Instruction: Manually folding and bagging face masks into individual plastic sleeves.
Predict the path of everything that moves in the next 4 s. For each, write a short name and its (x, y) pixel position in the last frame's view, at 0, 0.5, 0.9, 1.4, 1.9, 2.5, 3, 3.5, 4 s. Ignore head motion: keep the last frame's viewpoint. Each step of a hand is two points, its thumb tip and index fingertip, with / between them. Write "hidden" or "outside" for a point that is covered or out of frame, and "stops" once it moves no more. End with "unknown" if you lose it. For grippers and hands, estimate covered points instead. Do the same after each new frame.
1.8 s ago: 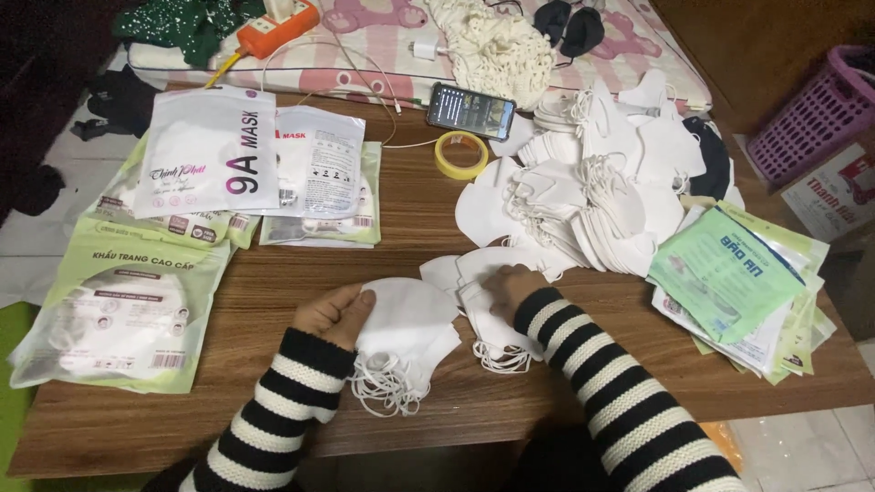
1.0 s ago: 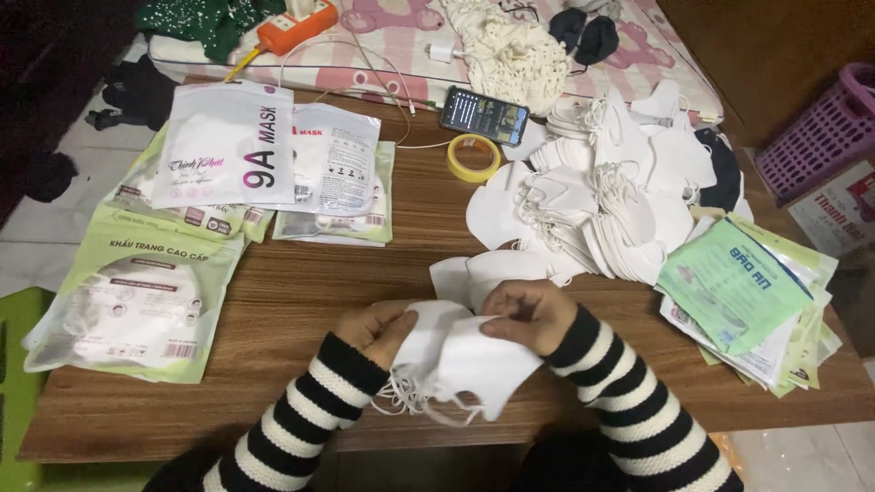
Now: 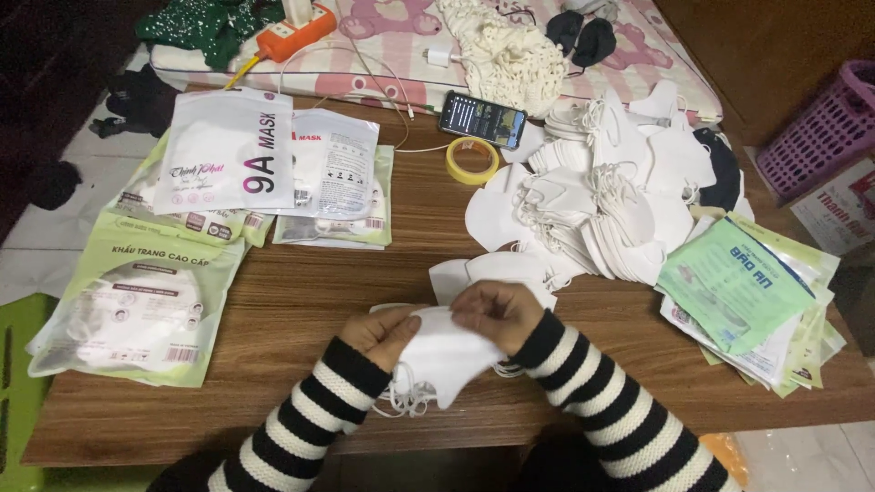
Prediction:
thin bunch of white masks: (437, 350) (413, 317) (410, 317) (419, 347) (428, 352) (406, 308) (415, 325) (404, 319) (406, 316)
white folded face mask: hidden (496, 318) (492, 328) (455, 368) (456, 368) hidden hidden hidden hidden
white folded face mask: hidden hidden hidden hidden hidden (491, 315) (491, 313) (491, 312) (484, 342)
left hand: (419, 320)/(423, 314) (378, 291)/(385, 280) (384, 294)/(393, 283) (418, 319)/(423, 311) (426, 323)/(426, 316) (364, 286)/(361, 245) (387, 310)/(385, 292) (393, 297)/(377, 301) (394, 305)/(401, 304)
right hand: (455, 320)/(456, 309) (493, 313)/(485, 286) (491, 316)/(489, 300) (448, 343)/(453, 332) (445, 341)/(452, 330) (485, 305)/(475, 275) (484, 307)/(477, 283) (493, 299)/(493, 294) (495, 306)/(492, 291)

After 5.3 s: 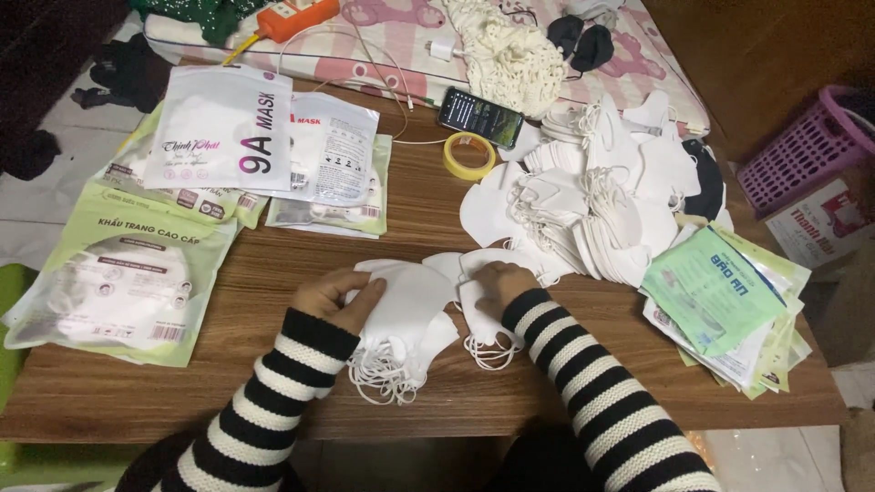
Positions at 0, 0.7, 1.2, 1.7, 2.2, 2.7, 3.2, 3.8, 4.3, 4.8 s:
thin bunch of white masks: (405, 301) (404, 301) (405, 301) (416, 315) (424, 344) (408, 305) (408, 306) (400, 302) (410, 332) (426, 352)
white folded face mask: (483, 312) (483, 311) (484, 312) (483, 360) (449, 364) hidden hidden hidden hidden hidden
white folded face mask: hidden hidden hidden hidden hidden (489, 313) (486, 312) (492, 296) (454, 352) (443, 355)
left hand: (378, 281)/(381, 278) (378, 281)/(380, 278) (381, 284)/(383, 281) (397, 299)/(400, 295) (419, 326)/(423, 323) (386, 291)/(390, 290) (384, 289)/(388, 288) (382, 288)/(384, 282) (406, 309)/(407, 302) (414, 319)/(413, 315)
right hand: (479, 303)/(473, 276) (485, 300)/(482, 285) (487, 305)/(483, 289) (480, 338)/(480, 320) (442, 337)/(445, 323) (489, 285)/(485, 272) (489, 296)/(488, 280) (502, 271)/(501, 265) (457, 315)/(452, 305) (446, 316)/(444, 308)

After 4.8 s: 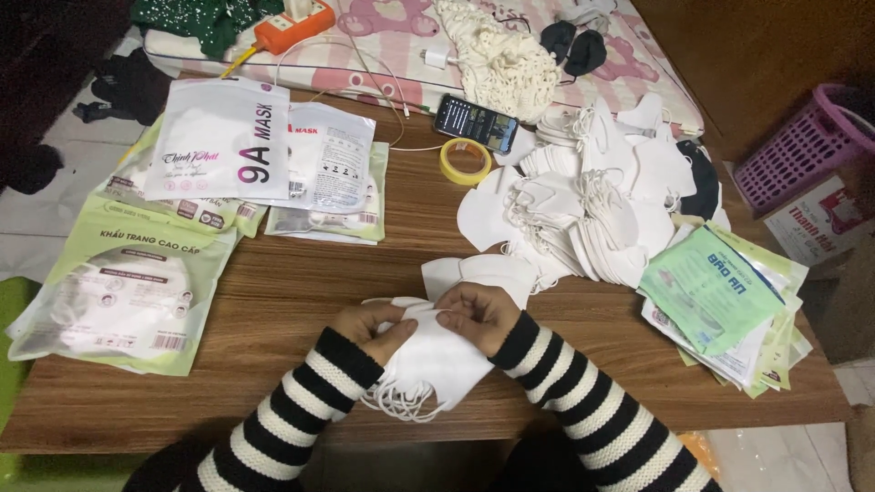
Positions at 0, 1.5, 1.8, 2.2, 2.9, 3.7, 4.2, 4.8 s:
thin bunch of white masks: (424, 355) (406, 333) (428, 339) (435, 344) (425, 341) (430, 347) (406, 303) (398, 309)
white folded face mask: hidden (455, 348) (439, 340) hidden hidden hidden hidden hidden
white folded face mask: hidden hidden hidden (487, 288) (492, 303) (446, 347) hidden hidden
white folded face mask: hidden hidden hidden hidden hidden (499, 284) (482, 295) (487, 294)
left hand: (411, 322)/(410, 318) (416, 315)/(410, 306) (404, 315)/(406, 310) (404, 313)/(405, 314) (393, 321)/(393, 320) (413, 313)/(415, 306) (369, 280)/(373, 276) (374, 289)/(380, 280)
right hand: (442, 320)/(440, 311) (460, 317)/(455, 307) (460, 295)/(458, 287) (481, 294)/(490, 247) (499, 279)/(499, 268) (439, 320)/(442, 314) (485, 299)/(487, 270) (490, 292)/(499, 269)

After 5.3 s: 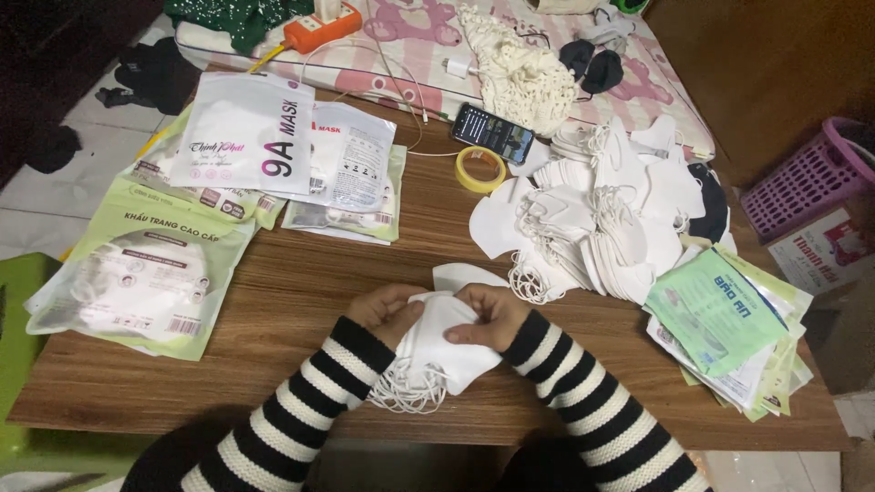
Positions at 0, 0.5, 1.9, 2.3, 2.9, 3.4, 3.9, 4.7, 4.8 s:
thin bunch of white masks: (427, 339) (410, 300) (366, 253) (363, 258) (379, 270) (374, 275) (386, 280) (421, 301) (420, 306)
neat stack of white masks: (407, 381) (407, 381) (458, 367) (479, 319) (501, 283) stops
thick batch of white masks: (618, 261) (618, 261) (618, 261) (618, 261) (611, 254) (631, 252) (596, 323) (609, 329) (609, 329)
white folded face mask: hidden hidden hidden hidden hidden hidden hidden (532, 317) (496, 316)
left hand: (421, 303)/(425, 292) (379, 283)/(384, 248) (333, 251)/(333, 257) (323, 246)/(317, 243) (339, 255)/(334, 248) (328, 264)/(330, 257) (343, 265)/(341, 258) (395, 283)/(394, 278) (400, 284)/(400, 283)
right hand: (447, 341)/(450, 314) (470, 282)/(478, 269) (417, 366)/(419, 312) (453, 337)/(439, 306) (639, 238)/(657, 258) (651, 241)/(666, 246) (614, 324)/(609, 306) (580, 290)/(581, 258) (536, 296)/(532, 262)

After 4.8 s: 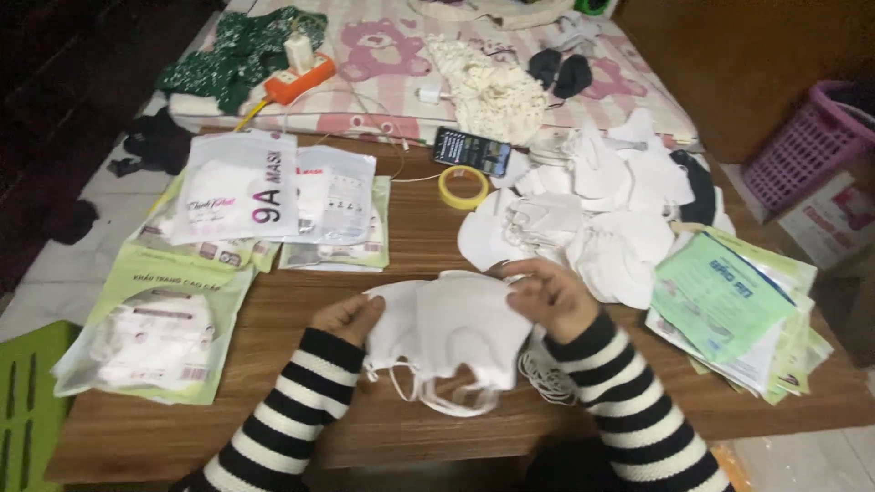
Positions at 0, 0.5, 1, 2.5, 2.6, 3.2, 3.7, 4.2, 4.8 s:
thin bunch of white masks: (403, 324) (412, 335) (402, 327) (426, 338) (424, 337) (426, 357) (426, 341) stops
white folded face mask: (474, 325) (445, 336) (468, 310) hidden hidden hidden hidden hidden hidden
white folded face mask: hidden hidden hidden (560, 332) (561, 329) (464, 370) hidden hidden hidden
left hand: (381, 306)/(383, 305) (378, 307)/(393, 311) (380, 306)/(385, 307) (416, 321)/(389, 317) (392, 333)/(400, 321) (431, 349)/(421, 332) (401, 326)/(400, 317) (402, 317)/(398, 330) (396, 313)/(397, 319)
right hand: (510, 301)/(503, 269) (478, 313)/(470, 295) (499, 286)/(498, 274) (560, 325)/(571, 306) (567, 306)/(571, 298) (463, 339)/(464, 326) (552, 314)/(558, 297) (572, 327)/(573, 307) (579, 307)/(581, 302)

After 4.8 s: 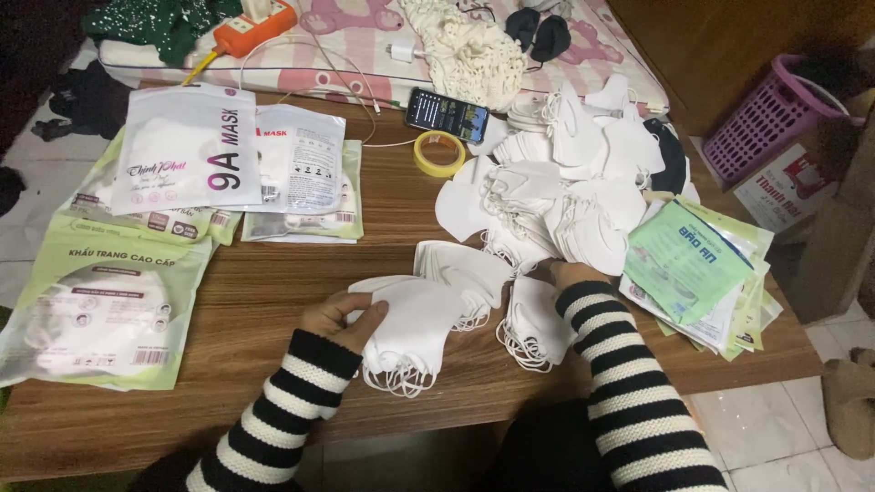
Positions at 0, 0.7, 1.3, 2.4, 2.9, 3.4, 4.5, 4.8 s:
thin bunch of white masks: (409, 321) (403, 327) (416, 325) (399, 309) (412, 346) (424, 361) (425, 343) (417, 331)
white folded face mask: (539, 309) (448, 337) hidden hidden hidden hidden hidden hidden
white folded face mask: hidden hidden hidden (532, 311) (459, 354) (445, 361) hidden hidden
left hand: (378, 295)/(379, 301) (388, 313)/(386, 306) (392, 312)/(386, 303) (377, 298)/(378, 294) (398, 319)/(397, 313) (411, 329)/(406, 321) (406, 325)/(393, 311) (390, 313)/(384, 299)
right hand: (561, 284)/(562, 279) (463, 313)/(463, 299) (505, 290)/(505, 279) (539, 295)/(538, 275) (469, 330)/(459, 307) (454, 335)/(450, 317) (463, 312)/(464, 299) (540, 303)/(549, 281)

